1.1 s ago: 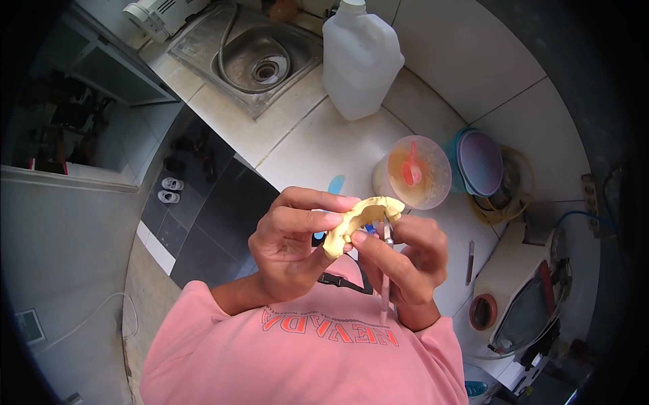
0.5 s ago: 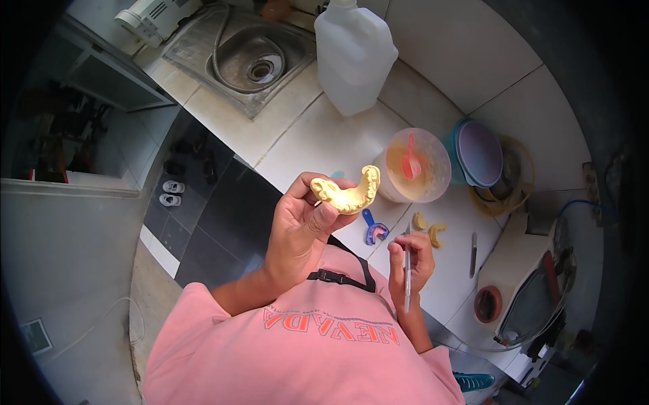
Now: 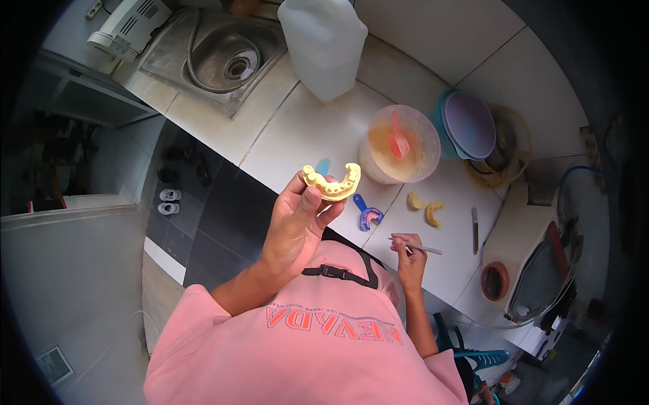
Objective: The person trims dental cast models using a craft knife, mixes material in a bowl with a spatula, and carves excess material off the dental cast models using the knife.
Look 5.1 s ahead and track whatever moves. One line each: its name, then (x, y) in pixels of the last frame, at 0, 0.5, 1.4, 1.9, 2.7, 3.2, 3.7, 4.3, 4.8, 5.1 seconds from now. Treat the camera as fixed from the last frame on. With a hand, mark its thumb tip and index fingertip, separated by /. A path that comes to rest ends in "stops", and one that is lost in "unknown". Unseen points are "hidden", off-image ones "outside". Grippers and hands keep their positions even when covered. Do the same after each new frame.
yellow dental cast: (333, 188) (338, 176) (376, 216) (346, 189) (296, 152) stops
slim metal craft knife: (417, 246) (426, 238) (441, 205) (451, 213) (451, 228) stops
round lilac lid: (469, 125) (469, 125) (469, 125) (469, 125) (469, 125) (469, 125) (456, 126) (404, 142) (402, 144) (407, 144)
left hand: (308, 188)/(322, 176) (317, 162)/(334, 161) (378, 224)/(378, 198) (350, 198)/(347, 178) (304, 159)/(299, 153) (308, 156)/(301, 141) (371, 155)/(364, 131) (377, 155)/(364, 128) (422, 148)/(424, 112) (423, 145)/(427, 114)
right hand: (398, 238)/(395, 235) (409, 228)/(406, 224) (403, 211)/(413, 175) (443, 205)/(439, 177) (449, 241)/(455, 234) (469, 206)/(479, 194) (454, 154)/(452, 135) (400, 186)/(404, 162) (442, 137)/(426, 141) (449, 155)/(443, 152)

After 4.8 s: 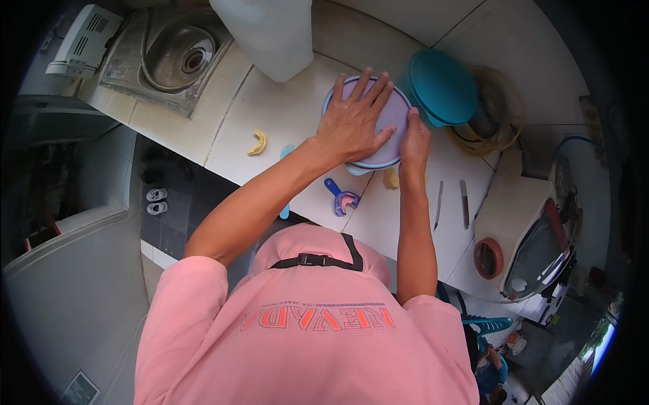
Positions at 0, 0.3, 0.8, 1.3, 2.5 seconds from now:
light blue spatula: (285, 182) (285, 182) (285, 182) (271, 187) (148, 32)
left hand: (392, 126)/(390, 83) (392, 123)/(393, 85) (282, 192)/(271, 179) (271, 188)/(262, 179) (108, 172)/(114, 167)
right hand: (415, 109)/(398, 114) (425, 130)/(419, 127) (385, 218)/(388, 209) (285, 200)/(294, 181) (159, 33)/(167, 31)

